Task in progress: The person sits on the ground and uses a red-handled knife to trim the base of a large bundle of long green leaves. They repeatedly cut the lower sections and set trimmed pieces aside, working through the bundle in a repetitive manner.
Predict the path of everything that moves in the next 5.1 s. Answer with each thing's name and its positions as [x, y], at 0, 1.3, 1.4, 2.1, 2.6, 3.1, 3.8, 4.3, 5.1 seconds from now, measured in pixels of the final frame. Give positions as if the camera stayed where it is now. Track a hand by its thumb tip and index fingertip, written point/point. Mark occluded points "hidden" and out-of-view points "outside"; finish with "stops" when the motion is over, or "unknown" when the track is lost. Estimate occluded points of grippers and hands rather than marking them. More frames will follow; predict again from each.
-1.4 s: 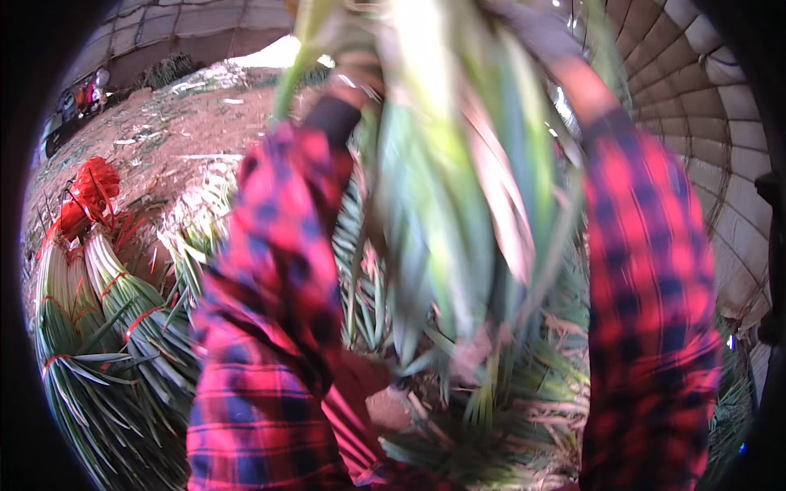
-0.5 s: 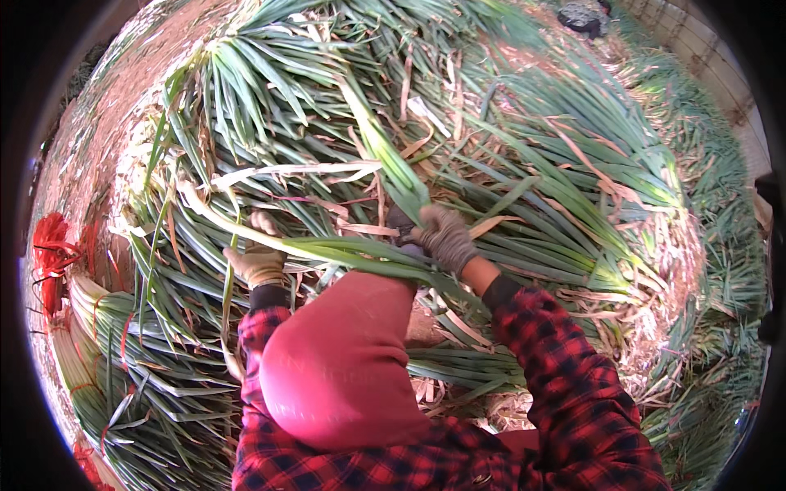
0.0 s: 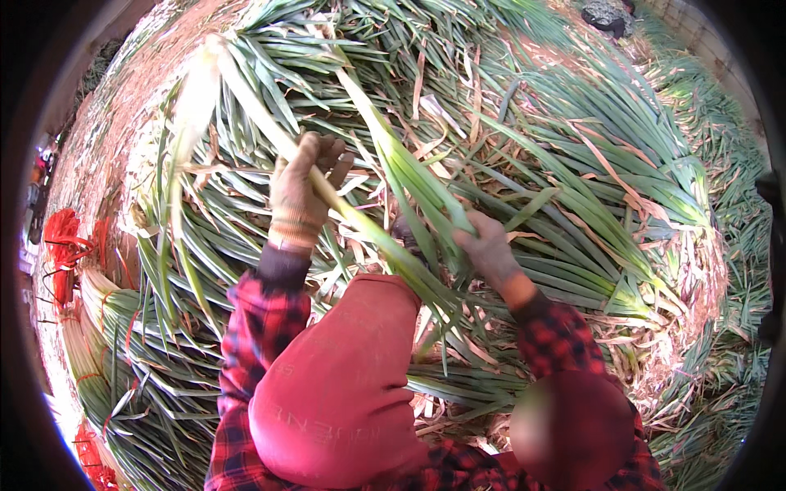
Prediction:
long green onion: [332, 196] [254, 111] [188, 135] hidden hidden hidden hidden hidden hidden
leafy green onion: [399, 160] [293, 60] [195, 69] hidden hidden hidden hidden hidden hidden
bunch of green onions: [473, 388] [473, 388] [473, 388] [546, 414] [556, 391] [556, 416] [583, 226] hidden hidden
red air gun with blue hose: hidden hidden hidden [593, 465] [593, 465] [593, 465] hidden hidden [555, 450]
left hand: [307, 136]/[317, 133] [167, 56]/[157, 54] [146, 109]/[140, 102] [515, 397]/[518, 388] [538, 405]/[561, 376] [514, 433]/[539, 401] [612, 306]/[606, 272] [486, 354]/[485, 335] [448, 443]/[447, 431]
right hand: [454, 233]/[455, 222] [504, 425]/[508, 418] [467, 422]/[471, 412] [567, 409]/[566, 405] [559, 386]/[549, 390] [576, 402]/[572, 398] [615, 455]/[679, 419] [521, 447]/[537, 425] [527, 450]/[531, 448]

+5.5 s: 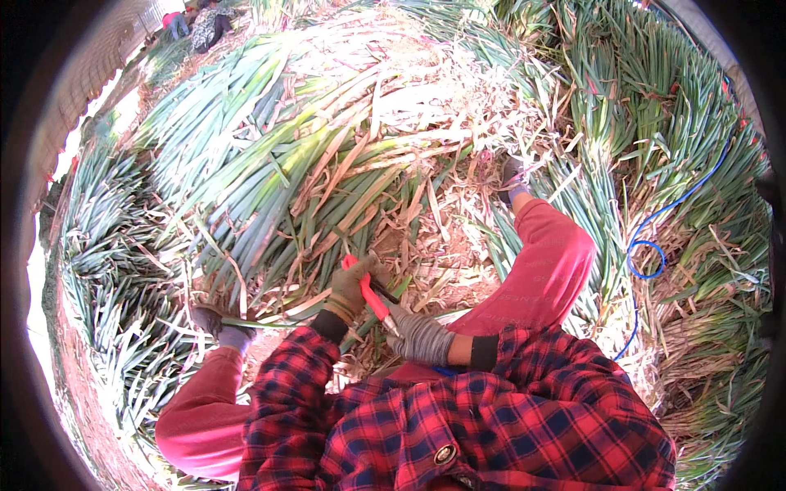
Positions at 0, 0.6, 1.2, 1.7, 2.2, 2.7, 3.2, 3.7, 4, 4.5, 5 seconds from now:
red air gun with blue hose: [367, 290] [369, 261] [416, 181] [379, 190] [414, 166] [455, 146] [432, 150] [405, 195] [417, 185] [433, 174] [409, 203]
dry tan onion stalk: [403, 157] [403, 157] [403, 157] [403, 157] [403, 157] [403, 157] [403, 157] [377, 156] [388, 173] hidden hidden
handful of green onions: hidden hidden [390, 137] [390, 137] [390, 137] [390, 137] [390, 137] [390, 137] [390, 137] [390, 137] [381, 162]
left hand: [364, 260]/[376, 259] [374, 249]/[375, 256] [342, 198]/[351, 205] [365, 198]/[360, 173] [370, 182]/[366, 154] [377, 188]/[372, 155] [367, 187]/[364, 158] [333, 193]/[328, 185] [338, 205]/[326, 197] [373, 188]/[369, 162] [354, 202]/[342, 188]
right hand: [390, 336]/[391, 313] [364, 295]/[377, 264] [402, 211]/[413, 208] [386, 209]/[395, 203] [408, 191]/[416, 186] [446, 163]/[454, 168] [426, 174]/[434, 171] [405, 226]/[406, 204] [412, 217]/[414, 195] [423, 206]/[428, 183] [403, 236]/[406, 226]

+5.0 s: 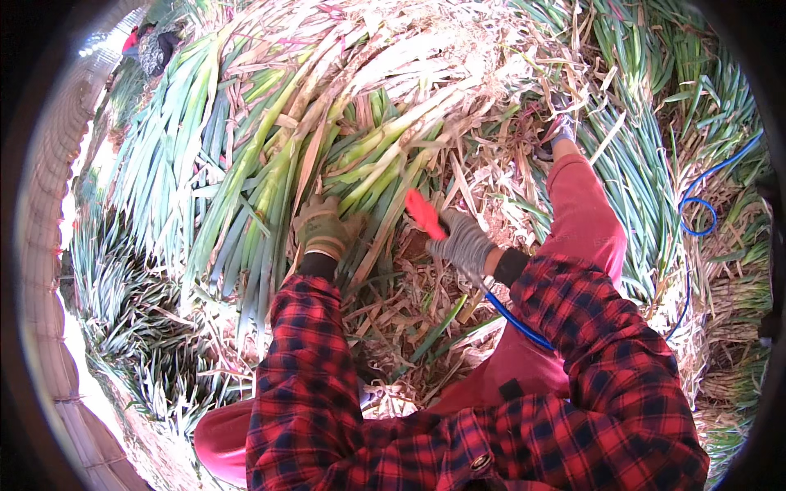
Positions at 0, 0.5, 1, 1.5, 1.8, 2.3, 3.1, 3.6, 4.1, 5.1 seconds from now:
red air gun with blue hose: [426, 215] [447, 164] [437, 149] [446, 178] [463, 146] [448, 161] [468, 132] [477, 132] [439, 227] [483, 147]
handful of green onions: [375, 166] [383, 157] [377, 153] [400, 139] [409, 132] [406, 132] [422, 129] [424, 138] [406, 146] [419, 145]
left hand: [355, 217]/[335, 201] [345, 213]/[332, 201] [355, 199]/[336, 185] [384, 186]/[386, 170] [395, 184]/[383, 167] [397, 183]/[379, 165] [400, 181]/[376, 165] [401, 183]/[379, 165] [410, 203]/[404, 174] [412, 203]/[403, 178]
right hand: [427, 254]/[428, 235] [441, 191]/[450, 180] [443, 178]/[453, 162] [443, 209]/[449, 197] [457, 173]/[466, 165] [450, 180]/[463, 174] [460, 154]/[474, 157] [464, 149]/[477, 151] [449, 249]/[456, 235] [477, 167]/[491, 168]

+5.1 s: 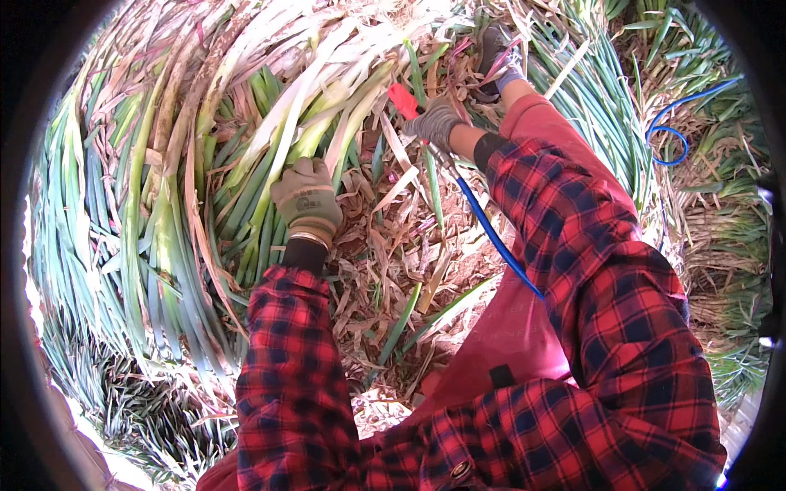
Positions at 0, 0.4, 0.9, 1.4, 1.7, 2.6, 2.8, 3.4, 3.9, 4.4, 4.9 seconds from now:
red air gun with blue hose: [404, 102] [398, 94] [359, 246] [341, 250] [346, 232] [352, 253] [348, 287] [364, 177] [376, 130] [360, 160] [351, 195]
handful of green onions: [313, 129] [307, 134] [292, 167] [277, 172] stops
small bunch of green onions: [166, 190] [166, 190] [166, 190] [166, 190] [167, 178] [284, 225] [277, 226] [277, 221] [286, 216] [302, 238] [302, 238]
pair of green onions: hidden hidden hidden hidden hidden [147, 190] [147, 190] [147, 190] [147, 190] [147, 190] [156, 172]
left hand: [330, 192]/[312, 166] [341, 185]/[316, 178] [314, 234]/[286, 227] [202, 199]/[164, 178] [197, 204]/[162, 189] [286, 255]/[265, 231] [271, 258]/[253, 230] [271, 258]/[256, 226] [282, 257]/[266, 232] [235, 202]/[213, 182] [188, 205]/[142, 190]
right hand: [400, 129]/[420, 124] [402, 125]/[427, 116] [386, 274]/[383, 246] [372, 294]/[358, 244] [369, 283]/[358, 233] [379, 288]/[381, 263] [369, 303]/[375, 283] [373, 216]/[378, 191] [382, 165]/[397, 148] [374, 196]/[385, 177] [371, 243]/[370, 201]

